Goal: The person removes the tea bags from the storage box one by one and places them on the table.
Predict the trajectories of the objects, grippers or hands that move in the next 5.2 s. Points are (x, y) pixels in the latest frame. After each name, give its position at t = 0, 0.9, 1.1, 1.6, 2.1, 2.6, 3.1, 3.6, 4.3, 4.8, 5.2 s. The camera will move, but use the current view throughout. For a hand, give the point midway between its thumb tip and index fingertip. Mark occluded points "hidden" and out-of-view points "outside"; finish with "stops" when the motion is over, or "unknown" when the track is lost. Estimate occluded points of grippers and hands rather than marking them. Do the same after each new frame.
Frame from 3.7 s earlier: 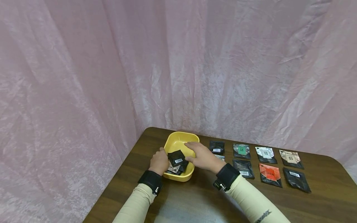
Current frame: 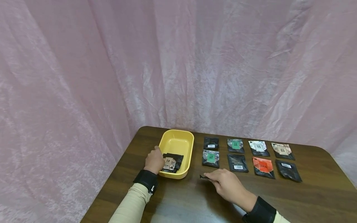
black tea bag with barcode: (206, 178) (210, 185) (209, 181) (209, 179) (210, 179) (210, 179) (209, 175) stops
right hand: (205, 177) (205, 188) (204, 184) (204, 182) (205, 182) (205, 182) (194, 165) (173, 159) (164, 166) (169, 166) (168, 164)

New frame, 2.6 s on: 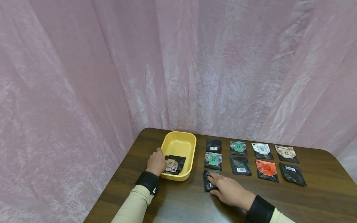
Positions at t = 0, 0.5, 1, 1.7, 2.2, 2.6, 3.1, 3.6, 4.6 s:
beige patterned tea bag: (172, 165) (172, 165) (172, 165) (170, 164) (171, 160) (170, 160) (170, 159) (171, 159) (178, 157)
right hand: (207, 184) (196, 167) (175, 161) (166, 168) (171, 167) (170, 165) (169, 164) (171, 163) (178, 156)

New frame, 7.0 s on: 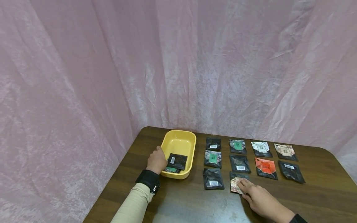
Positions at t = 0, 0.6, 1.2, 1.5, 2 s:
right hand: (236, 189) (236, 189) (233, 180) (222, 161) (192, 149)

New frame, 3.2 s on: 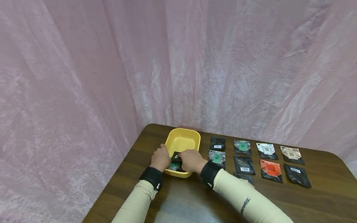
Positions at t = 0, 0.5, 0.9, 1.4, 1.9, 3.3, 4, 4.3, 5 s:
black tea bag with barcode: (177, 157) (177, 156) (176, 155) (177, 154) (182, 145) (272, 192) (270, 198) (270, 196) (271, 193)
right hand: (180, 162) (179, 161) (179, 160) (178, 156) (182, 146) (276, 198) (263, 203) (260, 201) (259, 196)

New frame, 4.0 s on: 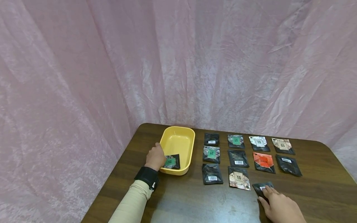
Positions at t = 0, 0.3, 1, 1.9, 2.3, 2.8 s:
right hand: (257, 195) (255, 193) (253, 188) (254, 186) (241, 162) (211, 145)

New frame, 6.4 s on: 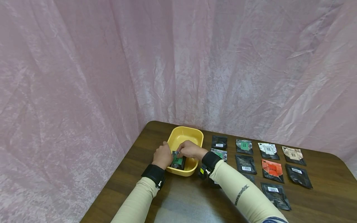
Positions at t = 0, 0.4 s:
green-label tea bag: (178, 160) (184, 153)
right hand: (176, 155) (181, 147)

